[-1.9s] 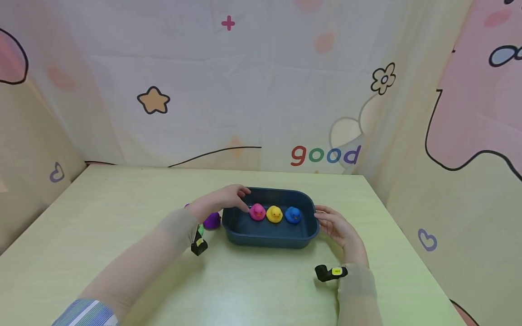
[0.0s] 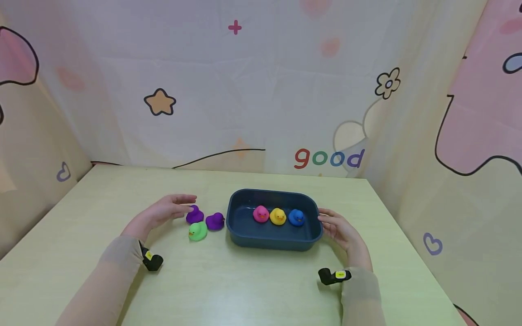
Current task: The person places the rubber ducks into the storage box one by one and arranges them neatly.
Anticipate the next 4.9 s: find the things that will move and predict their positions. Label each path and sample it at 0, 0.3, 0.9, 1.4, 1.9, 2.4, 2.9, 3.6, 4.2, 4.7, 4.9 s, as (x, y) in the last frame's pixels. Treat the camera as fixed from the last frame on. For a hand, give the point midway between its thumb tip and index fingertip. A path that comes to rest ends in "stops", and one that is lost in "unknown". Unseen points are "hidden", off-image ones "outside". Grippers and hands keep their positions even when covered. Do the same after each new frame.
purple rubber duck: (195, 215) (194, 215) (194, 214) (192, 207) stops

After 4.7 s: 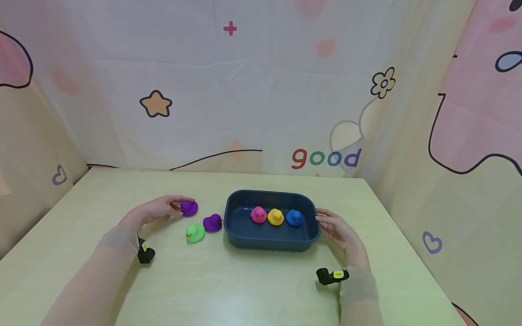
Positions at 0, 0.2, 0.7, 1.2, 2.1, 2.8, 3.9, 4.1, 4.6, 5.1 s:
purple rubber duck: (189, 208) (188, 208) (188, 206) (186, 197) (201, 191) (231, 187) (283, 208) (290, 215) (297, 226) (298, 232)
left hand: (196, 205) (198, 205) (198, 201) (197, 194) (211, 189) (237, 185) (286, 205) (293, 212) (300, 223) (301, 230)

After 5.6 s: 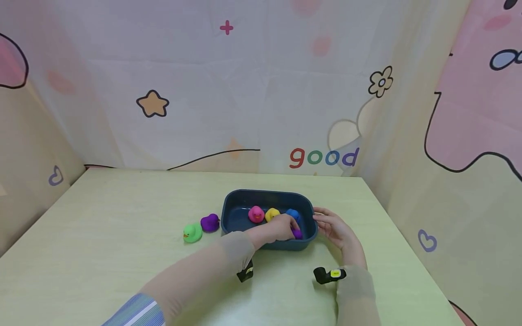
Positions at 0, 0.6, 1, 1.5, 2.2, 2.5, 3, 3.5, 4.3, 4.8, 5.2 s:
green rubber duck: (193, 233) (193, 233) (193, 233) (193, 233) (193, 233) (193, 233) (193, 233) (193, 233) (184, 212) (178, 207) (178, 207)
left hand: (298, 231) (288, 222) (261, 207) (220, 198) (196, 212) (198, 221) (201, 227) (203, 228) (195, 207) (190, 202) (189, 202)

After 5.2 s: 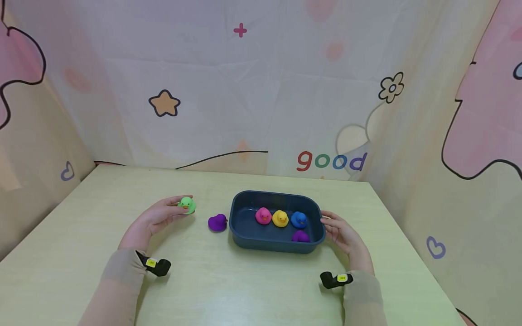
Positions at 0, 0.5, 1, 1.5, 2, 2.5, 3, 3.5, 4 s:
green rubber duck: (187, 206) (190, 204) (197, 203) (212, 199) (237, 196) (263, 206) (278, 217) (282, 224) (282, 231)
left hand: (197, 201) (200, 200) (207, 199) (221, 196) (244, 194) (269, 203) (283, 214) (287, 222) (287, 227)

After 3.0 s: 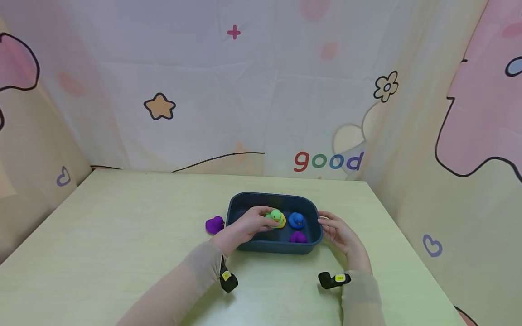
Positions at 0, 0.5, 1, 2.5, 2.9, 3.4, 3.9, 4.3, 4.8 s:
green rubber duck: (276, 218) (279, 226) (280, 232) stops
left hand: (280, 215) (285, 223) (285, 228) (273, 215) (257, 205) (235, 200) (227, 208) (228, 215) (229, 221)

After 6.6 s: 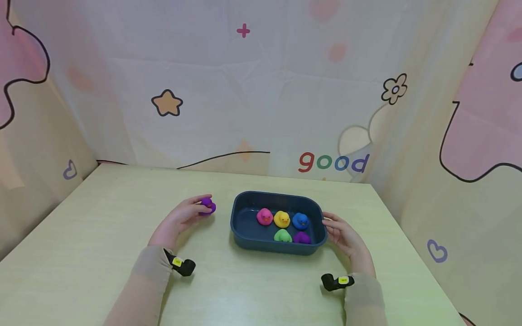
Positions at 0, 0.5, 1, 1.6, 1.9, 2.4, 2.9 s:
purple rubber duck: (207, 206) (211, 205) (215, 202) (232, 193) (247, 198) (259, 212) (266, 223)
left hand: (218, 200) (219, 201) (224, 198) (240, 191) (253, 195) (266, 209) (273, 221)

